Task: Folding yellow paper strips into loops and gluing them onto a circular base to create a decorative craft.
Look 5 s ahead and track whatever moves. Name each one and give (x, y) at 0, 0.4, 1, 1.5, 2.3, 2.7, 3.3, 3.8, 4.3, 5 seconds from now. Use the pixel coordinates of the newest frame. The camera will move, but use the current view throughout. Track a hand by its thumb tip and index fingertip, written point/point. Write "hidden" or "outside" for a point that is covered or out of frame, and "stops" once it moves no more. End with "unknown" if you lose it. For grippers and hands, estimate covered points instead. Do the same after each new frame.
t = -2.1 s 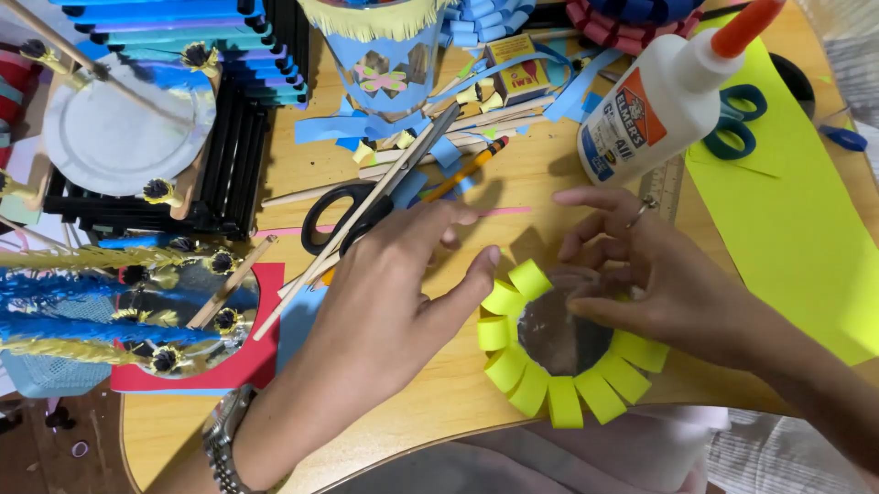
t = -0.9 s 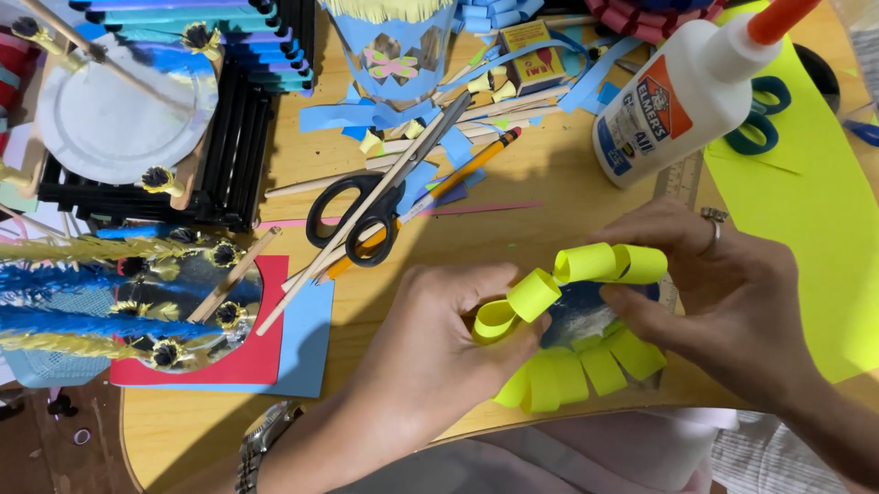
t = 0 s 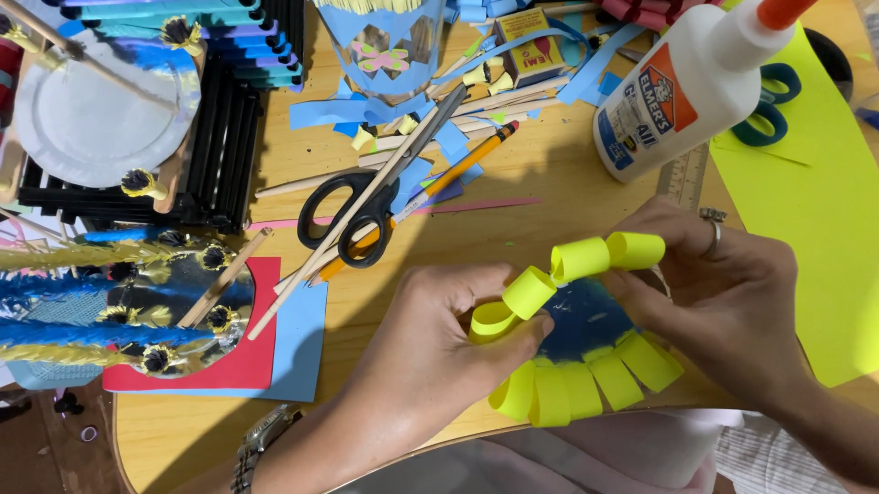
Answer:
round foil base with yellow paper loops: (580, 320) (578, 320) (587, 328) (567, 340) (542, 336) (542, 330) (542, 330) (542, 330) (547, 337) (556, 338)
left hand: (548, 317)/(526, 344) (548, 317)/(529, 340) (554, 321)/(551, 329) (529, 325)/(540, 339) (549, 312)/(538, 198) (500, 229)/(513, 217) (490, 221)/(504, 216) (506, 287)/(478, 207) (503, 333)/(537, 215) (502, 251)/(493, 241)
right hand: (604, 279)/(609, 255) (602, 283)/(606, 246) (653, 268)/(620, 230) (666, 218)/(676, 222) (673, 206)/(645, 194) (652, 258)/(640, 255) (661, 230)/(670, 220) (743, 251)/(716, 258) (725, 240)/(692, 242) (626, 227)/(650, 222)

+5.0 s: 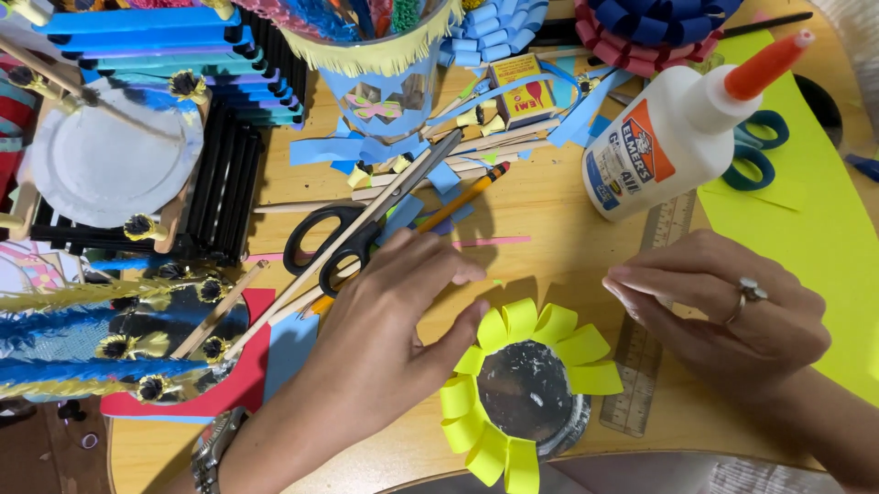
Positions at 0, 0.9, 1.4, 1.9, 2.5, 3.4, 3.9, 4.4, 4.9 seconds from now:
teal-handled scissors: (753, 150) (753, 150) (753, 150) (753, 150) (753, 150) (753, 150) (753, 138) (757, 110) (757, 109)
left hand: (482, 301)/(475, 291) (517, 425)/(498, 410) (526, 457)/(498, 433) (504, 411)/(549, 318) (491, 294)/(474, 286) (435, 268)/(451, 267) (461, 269)/(424, 314) (466, 278)/(455, 280) (545, 430)/(499, 429)
right hand: (606, 277)/(627, 275) (670, 255)/(654, 255) (691, 272)/(682, 266) (726, 260)/(716, 263) (693, 267)/(715, 248) outside (731, 181)/(756, 102) (737, 174)/(760, 138) (723, 190)/(726, 177)

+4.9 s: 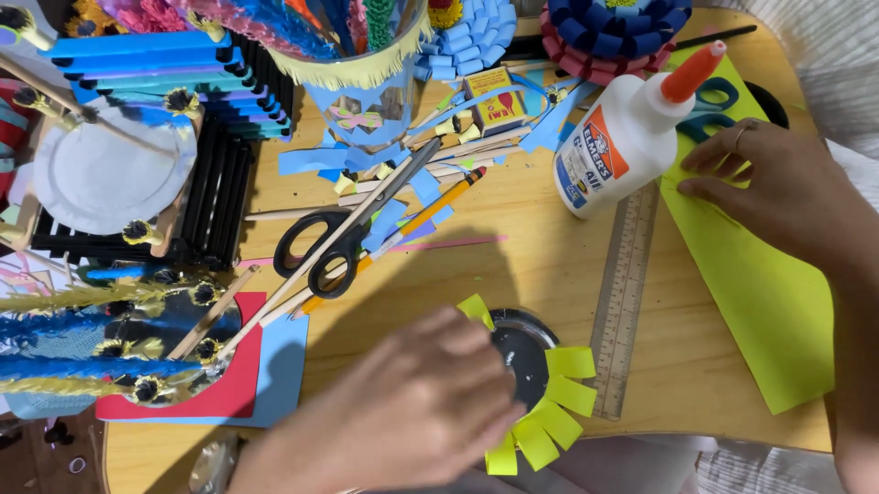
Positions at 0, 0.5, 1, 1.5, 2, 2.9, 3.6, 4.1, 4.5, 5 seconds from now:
round foil base with yellow paper loops: (511, 370) (507, 335) (488, 295) stops
white Elmer's glue bottle: (617, 144) (617, 144) (617, 144) (617, 144) (617, 144) (617, 144) (686, 148) (756, 98) (731, 179) (721, 90)
yellow paper strip: hidden hidden (717, 192) (737, 172) (562, 373) (485, 294) (512, 272) (456, 267) (449, 256) (408, 211)
left hand: (522, 405)/(481, 407) (514, 404)/(490, 367) (438, 261)/(433, 230) (426, 253)/(431, 240) (546, 405)/(538, 350) (467, 297)/(470, 298) (494, 330)/(501, 288) (445, 279)/(465, 253) (433, 260)/(440, 229) (400, 232)/(407, 212)
right hand: (684, 186)/(687, 175) (684, 187)/(681, 156) (685, 179)/(702, 171) (710, 150)/(716, 122) (587, 362)/(590, 351) (599, 213)/(625, 142) (734, 157)/(734, 85) (774, 151)/(717, 92) (714, 240)/(749, 137) (680, 137)/(726, 77)

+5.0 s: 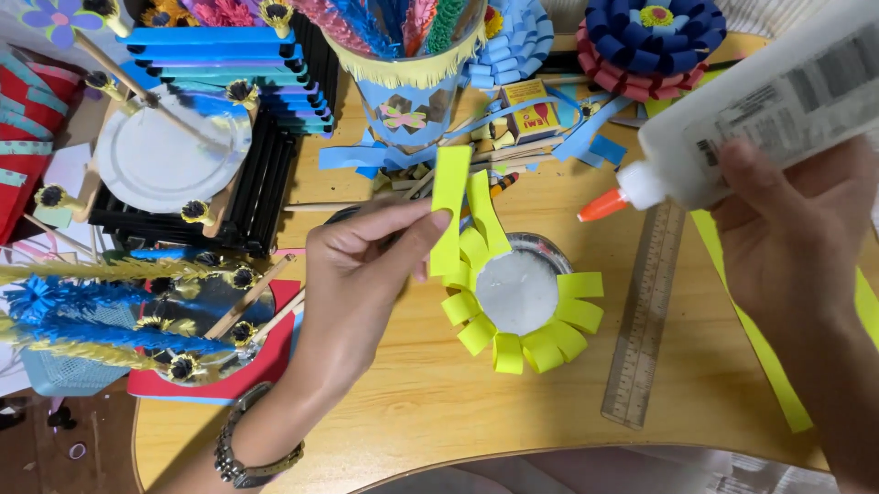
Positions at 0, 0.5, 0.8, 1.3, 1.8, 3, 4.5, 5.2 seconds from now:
white Elmer's glue bottle: (762, 110) (684, 143) (664, 145) (642, 162) (633, 165) (654, 159) (644, 149) (639, 153)
yellow paper strip: (448, 210) (443, 243) stops
left hand: (445, 227)/(452, 208) (403, 217)/(416, 142) (535, 351)/(526, 318) (541, 368)/(529, 308) (537, 369)/(531, 306) (529, 372)/(533, 307) (463, 260)/(465, 229) (468, 270)/(468, 234)
right hand: (721, 152)/(768, 97) (642, 194)/(680, 117) (628, 193)/(662, 133) (599, 216)/(643, 154) (591, 216)/(636, 151) (608, 212)/(656, 143) (611, 168)/(594, 185) (550, 220)/(474, 130)

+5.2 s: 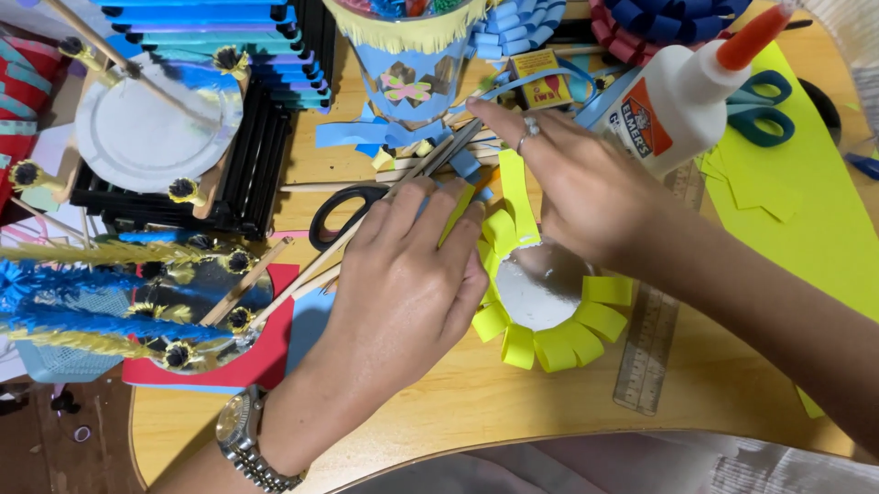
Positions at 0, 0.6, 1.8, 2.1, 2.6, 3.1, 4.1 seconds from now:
left hand: (473, 250)/(473, 211) (476, 253)/(479, 209) (482, 262)/(481, 222) (482, 264)/(481, 223) (502, 331)/(499, 301) (500, 331)/(487, 304) (498, 330)/(486, 302)
right hand: (558, 197)/(479, 99) (591, 209)/(522, 162) (597, 252)/(523, 221) (595, 260)/(525, 235) (587, 266)/(524, 244) (574, 276)/(517, 252) (569, 286)/(536, 267)

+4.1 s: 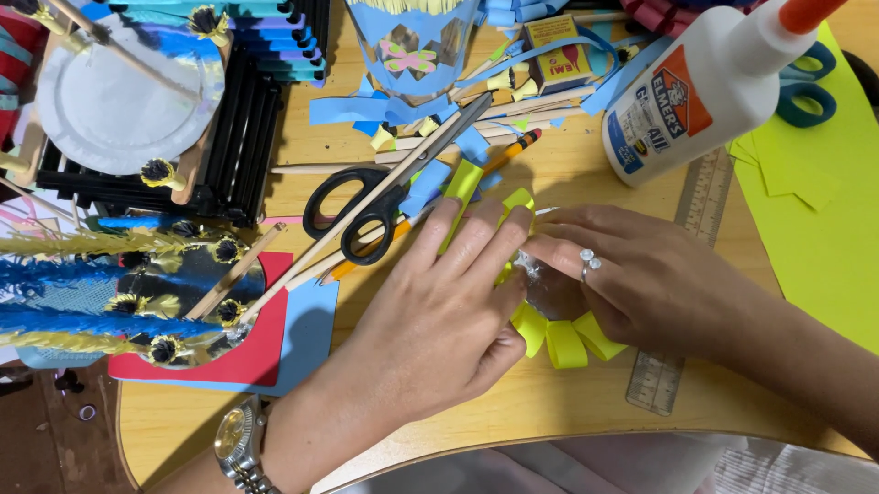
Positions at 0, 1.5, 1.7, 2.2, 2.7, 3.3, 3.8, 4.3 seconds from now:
round foil base with yellow paper loops: (554, 274) (554, 274) (554, 274) (571, 273) (567, 266) stops
white Elmer's glue bottle: (691, 96) (691, 96) (691, 96) (691, 96) (691, 96) (691, 96) (691, 96) (753, 68)
yellow paper strip: (457, 203) (457, 203) (457, 203) (457, 203) (457, 203) (468, 201) (486, 157) (489, 167)
left hand: (507, 323)/(494, 293) (510, 323)/(493, 292) (508, 321)/(491, 294) (518, 326)/(514, 292) (446, 191)/(443, 163) (434, 210)/(431, 208) (446, 179)/(447, 191) (466, 182)/(463, 192)
right hand: (583, 275)/(547, 254) (580, 257)/(532, 235) (582, 258)/(534, 237) (618, 237)/(592, 228) (730, 214)/(752, 195) outside (816, 72)/(824, 129) (731, 117)/(747, 69)

